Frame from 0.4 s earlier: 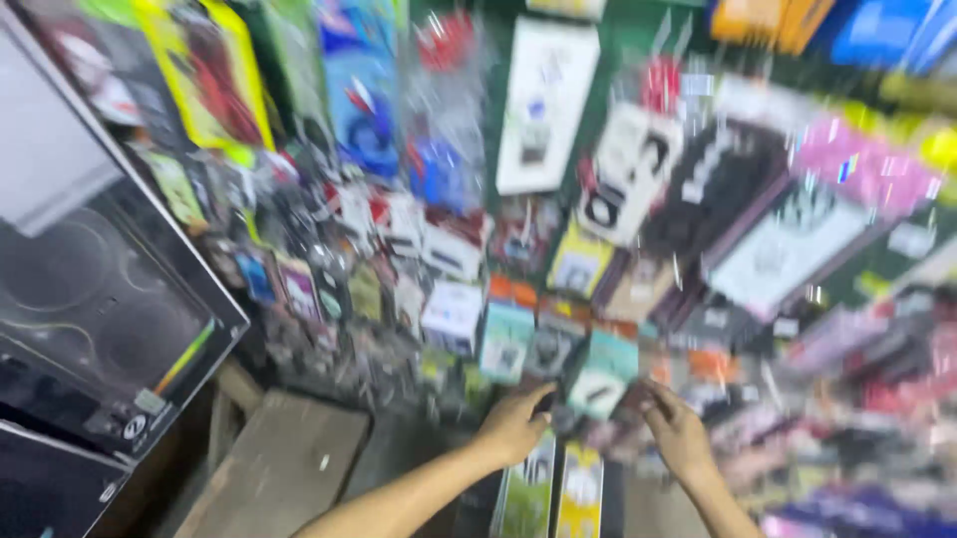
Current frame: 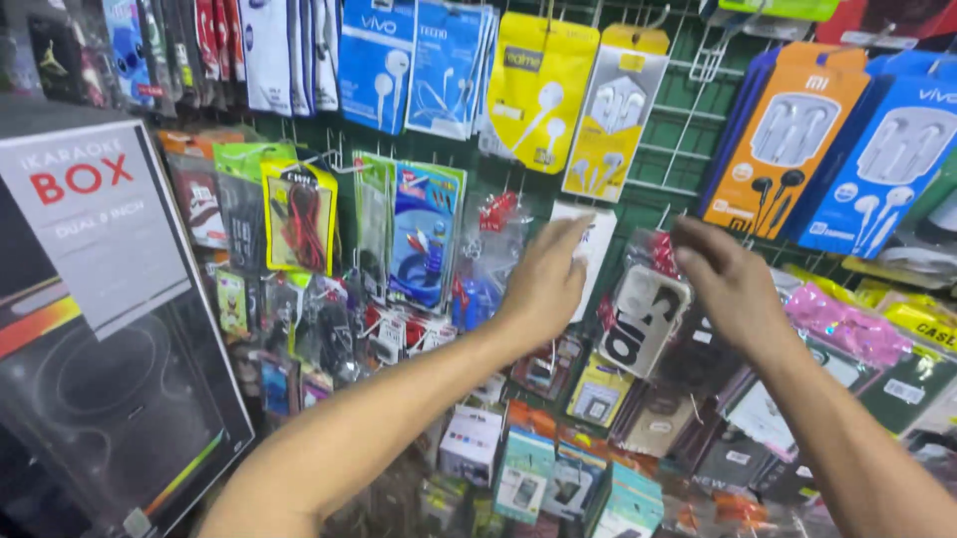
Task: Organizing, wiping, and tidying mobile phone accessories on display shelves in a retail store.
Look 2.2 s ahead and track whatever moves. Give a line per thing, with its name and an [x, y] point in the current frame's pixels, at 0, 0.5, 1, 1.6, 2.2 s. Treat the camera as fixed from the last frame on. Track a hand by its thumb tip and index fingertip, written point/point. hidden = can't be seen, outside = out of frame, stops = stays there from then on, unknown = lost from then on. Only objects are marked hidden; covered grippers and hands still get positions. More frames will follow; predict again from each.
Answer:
yellow and grey earphone box: [615, 114] [650, 132] [672, 120] [700, 334] outside
left hand: [575, 270]/[590, 220] [610, 188]/[602, 156] [626, 178]/[621, 136] [655, 399]/[648, 329] outside
right hand: [680, 262]/[677, 227] [653, 184]/[673, 166] [696, 167]/[710, 134] [732, 386]/[743, 340] outside

